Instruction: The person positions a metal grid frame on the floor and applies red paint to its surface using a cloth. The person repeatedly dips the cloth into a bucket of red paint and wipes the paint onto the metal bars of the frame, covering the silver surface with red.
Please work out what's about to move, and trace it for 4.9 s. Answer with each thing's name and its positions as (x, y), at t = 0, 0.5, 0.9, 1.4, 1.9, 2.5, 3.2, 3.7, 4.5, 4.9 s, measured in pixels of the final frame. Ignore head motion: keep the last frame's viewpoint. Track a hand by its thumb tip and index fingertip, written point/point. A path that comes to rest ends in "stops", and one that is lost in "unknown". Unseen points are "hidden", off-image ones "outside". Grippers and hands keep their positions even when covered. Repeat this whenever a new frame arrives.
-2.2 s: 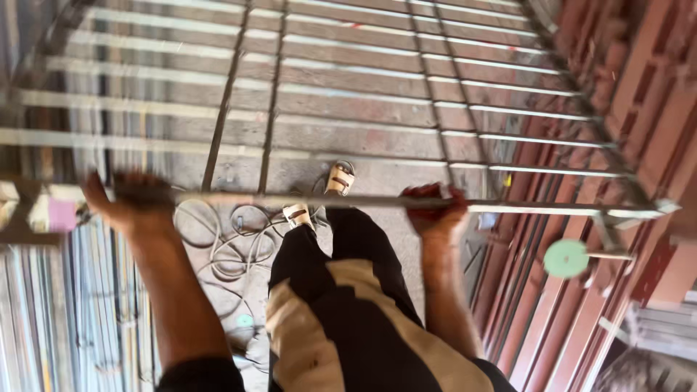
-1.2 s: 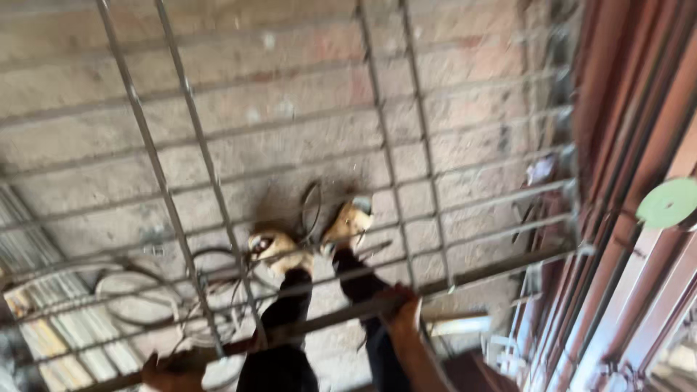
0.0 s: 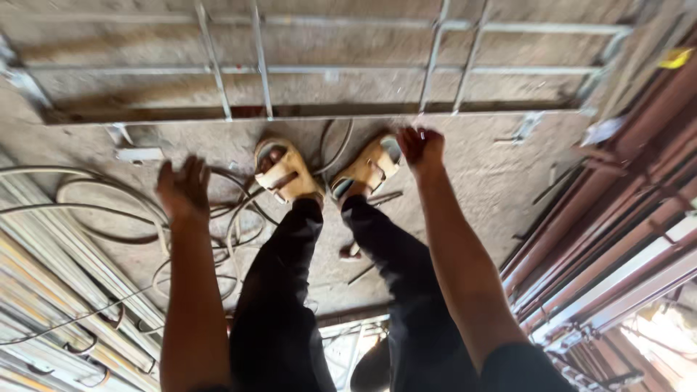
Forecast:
left hand: (170, 165)/(177, 160) outside/(105, 388) outside unknown
right hand: (425, 123)/(423, 128) (643, 246)/(637, 230) unknown

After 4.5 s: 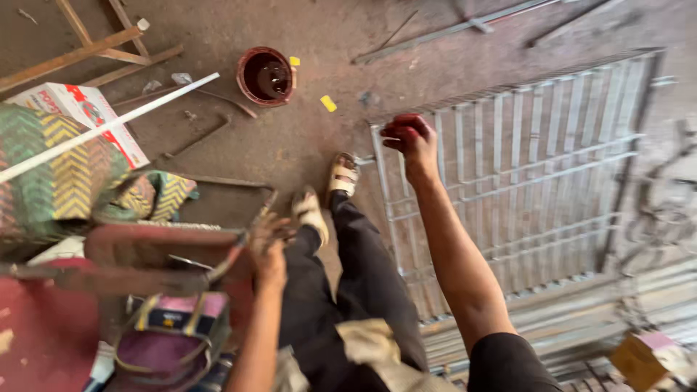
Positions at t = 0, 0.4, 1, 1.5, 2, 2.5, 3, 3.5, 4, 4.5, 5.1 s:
red paint-soaked cloth: hidden hidden hidden (258, 107) (250, 99) (247, 108) (247, 94) (250, 104) (250, 105) (261, 106) (257, 94)
left hand: (279, 239)/(273, 218) (291, 150)/(291, 135) (269, 133)/(268, 123) (278, 136)/(277, 134) (282, 138)/(280, 136) (279, 129)/(279, 130) (287, 133)/(280, 136) stops
right hand: (405, 130)/(396, 124) (279, 86)/(271, 73) (268, 111)/(272, 112) (255, 96)/(259, 104) (248, 94)/(257, 98) (245, 104)/(251, 111) (245, 88)/(252, 104) (248, 101)/(254, 105) (248, 103)/(255, 102) (266, 106)/(267, 107) (255, 90)/(259, 97)

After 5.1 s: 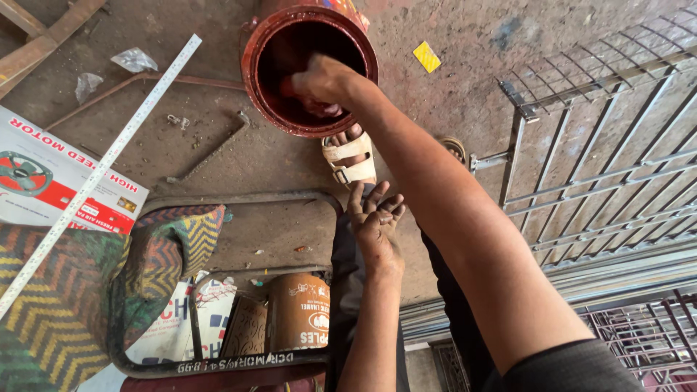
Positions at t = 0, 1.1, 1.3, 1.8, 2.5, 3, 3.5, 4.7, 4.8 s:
red paint-soaked cloth: (300, 93) (277, 160) (288, 115) (318, 64) (292, 60) (314, 46) outside (532, 106) (537, 107)
left hand: (386, 215)/(359, 181) (380, 214)/(354, 181) (379, 212)/(354, 179) (383, 221)/(357, 187) (383, 215)/(359, 183) (379, 212)/(356, 185) (426, 272)/(409, 234) (437, 210)/(434, 182) (432, 208)/(429, 179)
right hand: (294, 88)/(303, 97) (272, 195)/(264, 176) (290, 147)/(273, 127) (307, 77)/(307, 60) (290, 89)/(289, 78) (299, 55)/(307, 45) outside (531, 101)/(538, 95) (534, 108)/(539, 101)

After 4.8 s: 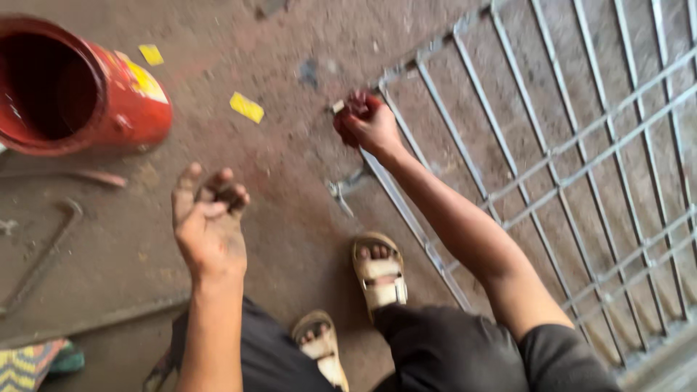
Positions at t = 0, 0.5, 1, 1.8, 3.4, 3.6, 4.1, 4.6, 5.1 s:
red paint-soaked cloth: (354, 115) (374, 119) (164, 109) (58, 127) (61, 125) (62, 143) outside (30, 106) (63, 116)
left hand: (216, 212)/(195, 171) (217, 214)/(198, 174) (174, 250)/(138, 220) (80, 372)/(44, 329) (68, 387)/(37, 340) (74, 383)/(41, 339) (81, 374)/(44, 328) (83, 372)/(45, 325) (79, 381)/(47, 333)
right hand: (350, 116)/(352, 110) (383, 135)/(373, 115) (177, 106)/(161, 108) (79, 133)/(51, 120) (26, 113)/(45, 106) (36, 149)/(60, 130) outside unknown

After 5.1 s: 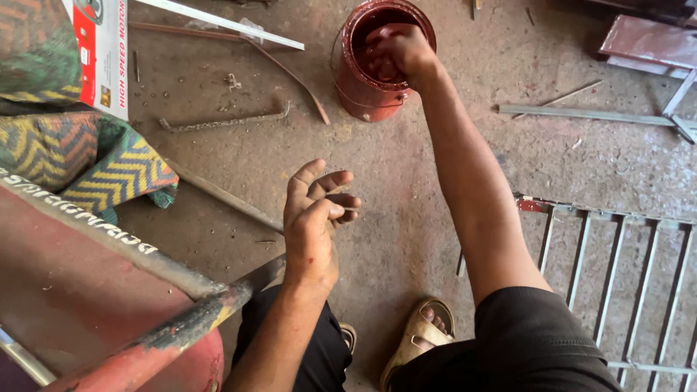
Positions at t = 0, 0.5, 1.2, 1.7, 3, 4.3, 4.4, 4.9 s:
red paint-soaked cloth: (383, 57) (446, 139) (525, 241) (520, 211) (514, 230) (504, 259) (514, 243) (516, 254)
left hand: (332, 209)/(323, 163) (369, 186)/(361, 153) (503, 224)/(506, 194) (435, 190)/(432, 159) (458, 209)/(466, 181) (422, 199)/(429, 167) (421, 199)/(429, 167) (413, 197)/(421, 165)

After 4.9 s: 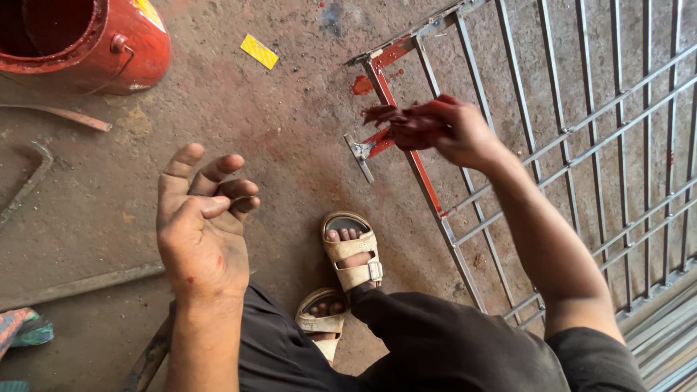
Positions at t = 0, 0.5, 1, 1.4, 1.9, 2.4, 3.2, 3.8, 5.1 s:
red paint-soaked cloth: (405, 126) (399, 111) (383, 100) (370, 86) (380, 93) (392, 119) (372, 72) (383, 55) (442, 201)
left hand: (211, 201)/(194, 146) (209, 195)/(192, 140) (206, 195)/(186, 142) (209, 193)/(188, 140) (194, 198)/(175, 145) (198, 201)/(180, 147) (203, 195)/(188, 142) (196, 195)/(180, 144) (265, 176)/(259, 126)
right hand: (423, 130)/(411, 121) (395, 119)/(402, 109) (385, 124)/(375, 94) (379, 106)/(372, 91) (378, 104)/(374, 86) (388, 123)/(377, 114) (358, 83)/(365, 74) (382, 43)/(382, 40) (432, 207)/(432, 195)

